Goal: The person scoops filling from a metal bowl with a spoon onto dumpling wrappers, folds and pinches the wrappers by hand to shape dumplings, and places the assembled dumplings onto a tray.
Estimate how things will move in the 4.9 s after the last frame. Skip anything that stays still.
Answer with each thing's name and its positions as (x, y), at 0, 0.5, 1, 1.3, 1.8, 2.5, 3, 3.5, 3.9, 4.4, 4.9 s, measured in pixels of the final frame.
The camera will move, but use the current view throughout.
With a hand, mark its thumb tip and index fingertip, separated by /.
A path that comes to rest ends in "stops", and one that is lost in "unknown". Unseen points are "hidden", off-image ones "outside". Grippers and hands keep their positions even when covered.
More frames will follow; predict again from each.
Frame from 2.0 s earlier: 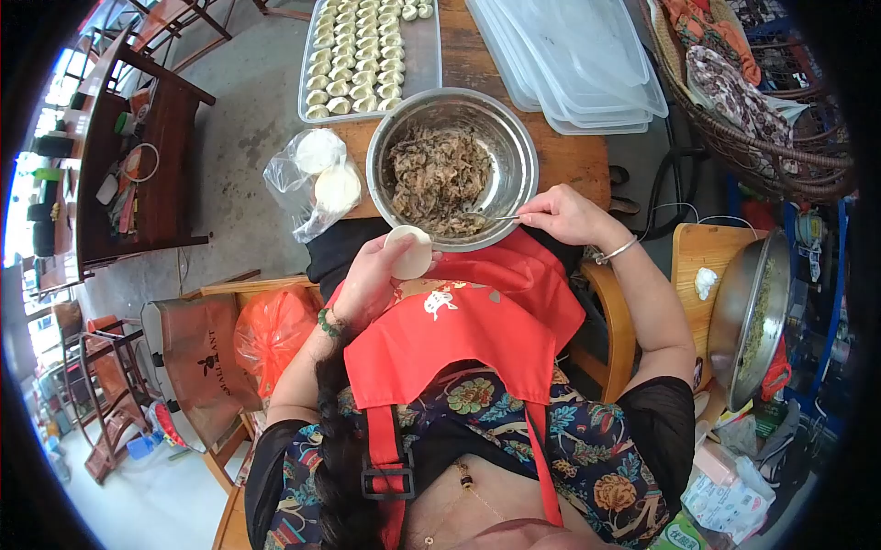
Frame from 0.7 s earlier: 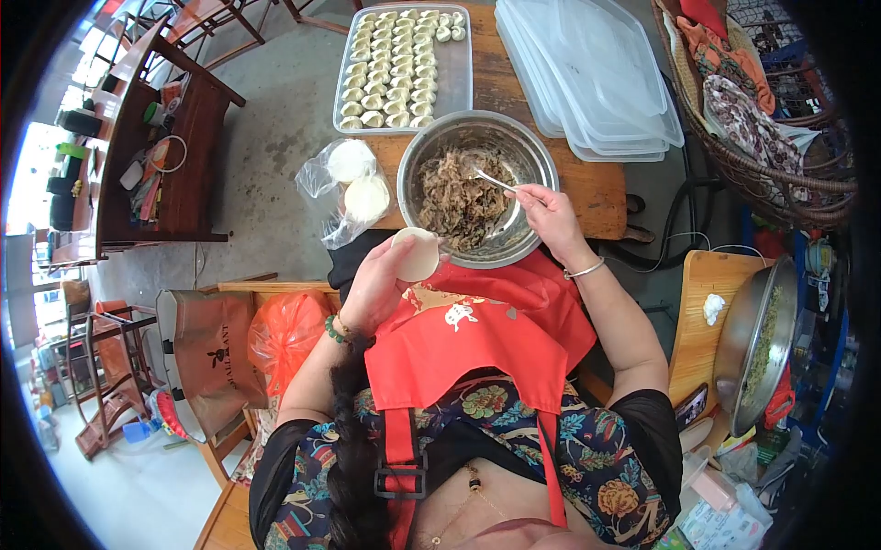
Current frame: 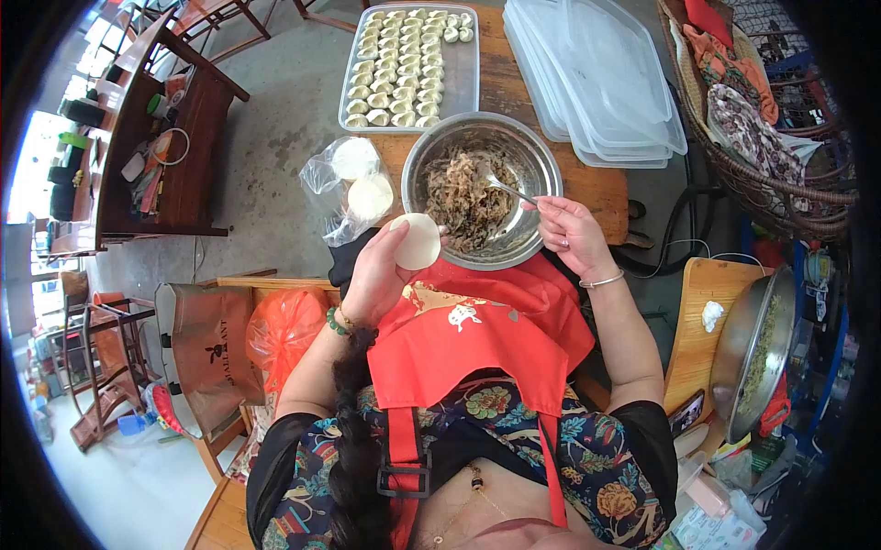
metal spoon: (512, 191) (487, 213) (466, 225) (467, 226) (483, 239) (477, 224) (472, 229) (472, 218) (481, 211) hidden hidden
round white dumpling wrapper: (414, 241) (432, 226) (431, 222) (427, 218) (433, 224) (439, 223) (438, 224) (438, 224) (430, 222) (445, 233) (455, 241)
left hand: (405, 221)/(425, 217) (406, 199)/(445, 197) (404, 201)/(442, 198) (400, 197)/(440, 192) (407, 201)/(448, 199) (410, 201)/(444, 197) (411, 203)/(449, 201) (409, 204)/(446, 199) (402, 202)/(441, 199) (418, 210)/(458, 211) (459, 238)/(477, 236)
right hand: (543, 203)/(524, 206) (531, 230)/(514, 230) (521, 263)/(501, 236) (527, 267)/(502, 243) (516, 257)/(503, 240) (526, 242)/(513, 230) (513, 243)/(502, 231) (520, 241)/(509, 228) (506, 243)/(498, 224) (469, 259)/(464, 249) (469, 230)/(472, 222)

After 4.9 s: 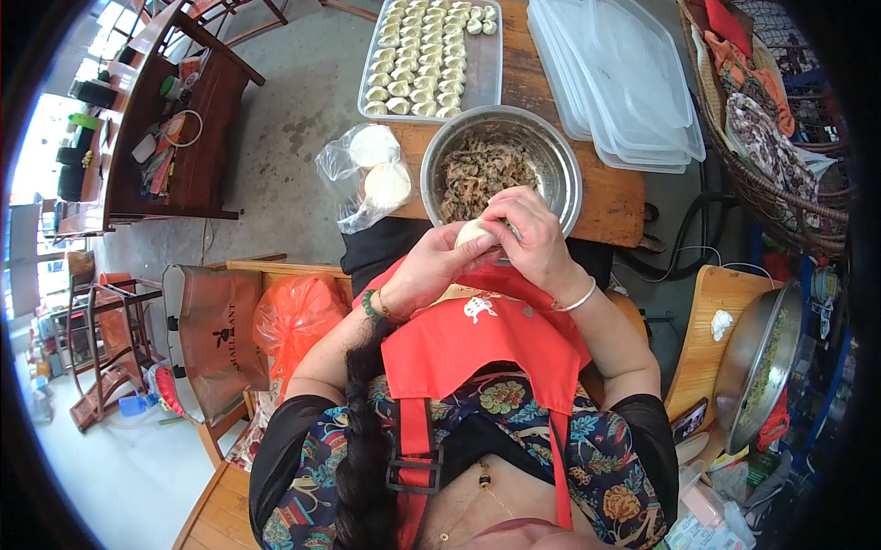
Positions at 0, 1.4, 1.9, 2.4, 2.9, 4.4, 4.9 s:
left hand: (480, 232)/(497, 231) (480, 227)/(480, 218) (483, 238)/(483, 227) (477, 232)/(478, 224) (479, 228)/(478, 216) (478, 225)/(479, 211) (475, 232)/(477, 222)
right hand: (490, 225)/(493, 217) (500, 231)/(503, 229) (498, 234)/(502, 227) (502, 237)/(505, 229) (505, 233)/(505, 224) (505, 234)/(504, 225) (497, 237)/(498, 221)

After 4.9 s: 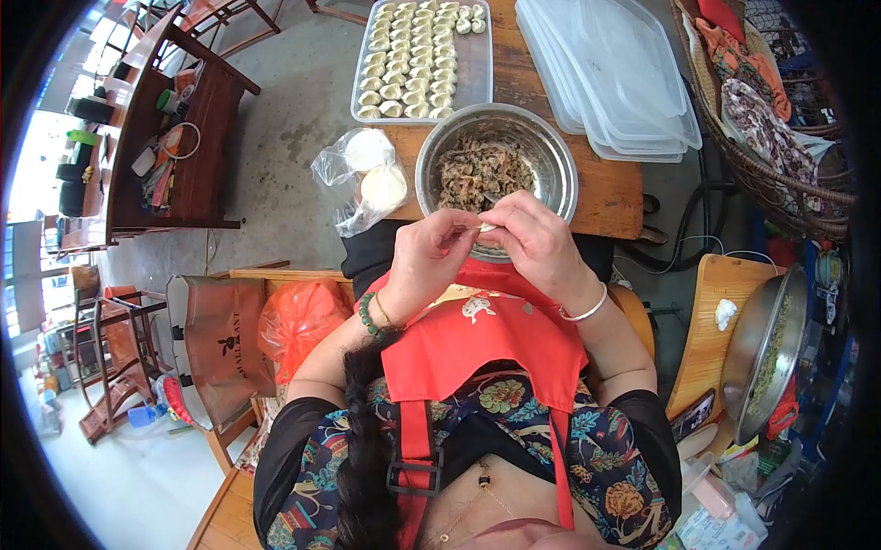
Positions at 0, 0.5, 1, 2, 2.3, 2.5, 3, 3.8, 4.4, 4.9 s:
round white dumpling wrapper: (485, 230) (483, 225) (482, 226) (476, 232) (478, 224) (473, 223) (475, 215) (447, 202) (472, 43) (478, 38)
left hand: (469, 230)/(471, 220) (468, 229)/(469, 222) (442, 203)/(489, 207) (433, 196)/(486, 210) (442, 200)/(484, 204) (451, 209)/(485, 204) (454, 206)/(487, 195) (414, 186)/(457, 180) (399, 187)/(423, 181) (397, 181)/(417, 174)
right hand: (491, 234)/(490, 218) (490, 233)/(494, 224) (491, 228)/(492, 219) (476, 249)/(463, 228) (475, 251)/(465, 234) (478, 239)/(465, 217) (476, 237)/(472, 189) (467, 205)/(453, 190) (475, 40)/(481, 42) (478, 34)/(486, 36)

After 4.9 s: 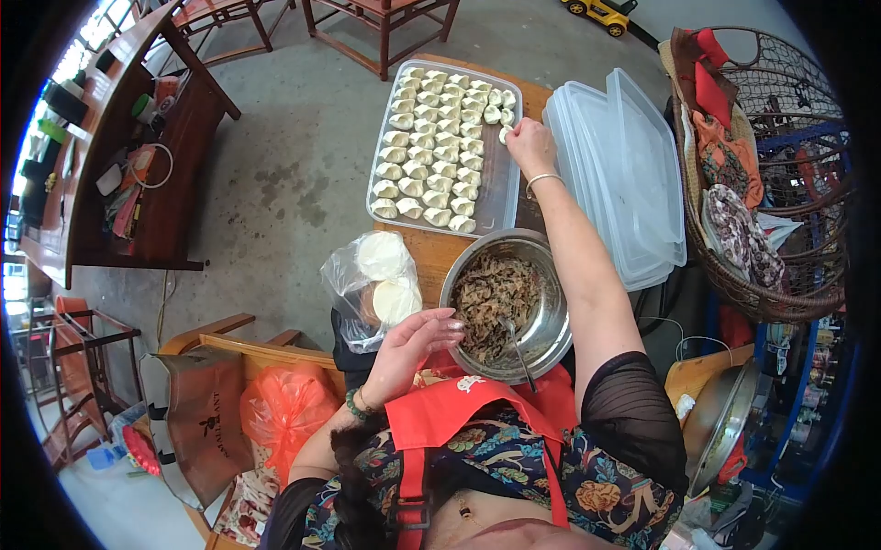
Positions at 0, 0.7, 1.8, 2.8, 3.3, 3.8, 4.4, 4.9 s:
metal spoon: (519, 352) (519, 352) (519, 352) (519, 352) (519, 352) (537, 344) (539, 362) (544, 362)
round white dumpling wrapper: (396, 300) (396, 300) (389, 307) (478, 382) (453, 368) (447, 381) (459, 377) (459, 377)
left hand: (435, 322)/(451, 312) (435, 353)/(453, 339) (437, 383)/(453, 369) (474, 384)/(484, 371) (455, 364)/(466, 355) (456, 374)/(462, 371) (468, 368)/(476, 368) (469, 370)/(478, 369)
right hand: (510, 132)/(517, 135) (439, 215)/(440, 208) (383, 305)/(383, 301) (518, 387)/(519, 381) (542, 387)/(556, 374) (545, 359)/(543, 346) (551, 376)/(547, 367) (563, 370)/(552, 363)

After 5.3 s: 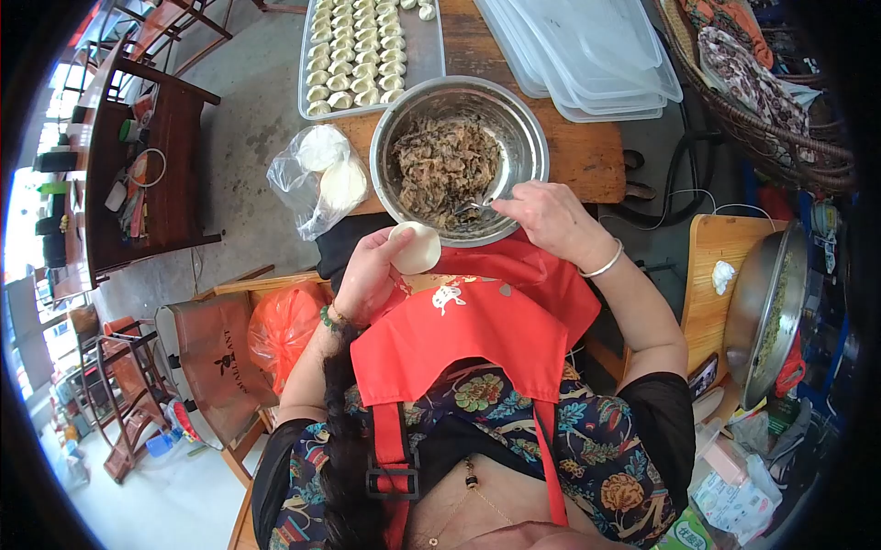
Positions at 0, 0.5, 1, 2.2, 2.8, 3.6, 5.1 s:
metal spoon: (480, 205) (506, 206) (495, 220) (474, 165) (463, 178) (457, 203) (451, 201)
round white dumpling wrapper: (414, 247) (417, 248) (417, 247) (410, 255) (410, 212) (416, 200) (416, 195)
left hand: (407, 229)/(422, 230) (410, 228)/(427, 231) (411, 230)/(427, 231) (403, 237)/(417, 238) (380, 191)/(411, 186) (379, 184)/(413, 175) (380, 185)/(416, 173)
right hand: (519, 211)/(508, 210) (543, 204)/(527, 198) (532, 225)/(525, 218) (507, 164)/(493, 169) (524, 176)/(498, 181) (502, 233)/(483, 204) (504, 226)/(490, 210)

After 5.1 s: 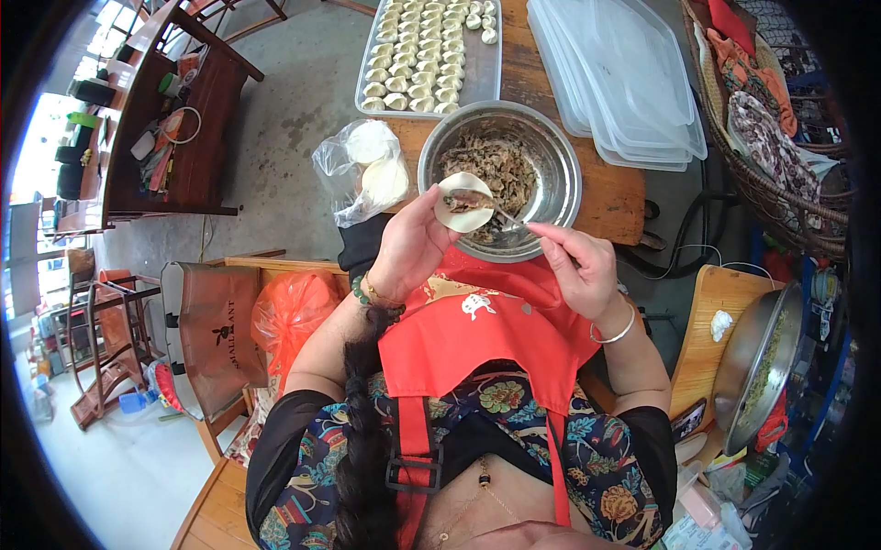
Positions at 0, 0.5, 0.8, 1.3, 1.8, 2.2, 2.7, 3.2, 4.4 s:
metal spoon: (502, 212) (508, 213) (524, 190) (506, 211) hidden hidden hidden hidden hidden
round white dumpling wrapper: (464, 202) (464, 204) (453, 202) (445, 205) (470, 230) (477, 235) (473, 219) (474, 225) (479, 226)
left hand: (434, 186)/(467, 182) (436, 187)/(471, 183) (424, 187)/(454, 181) (412, 190)/(439, 185) (446, 205)/(483, 214) (478, 237)/(488, 230) (466, 220)/(481, 211) (478, 229)/(472, 219) (478, 231)/(478, 222)
right hand: (545, 242)/(534, 227) (547, 237)/(536, 225) (562, 223)/(556, 207) (504, 259)/(512, 225) (493, 237)/(495, 230) (492, 229)/(497, 223) (496, 226)/(496, 219) (505, 223)/(503, 218) (501, 234)/(506, 225)

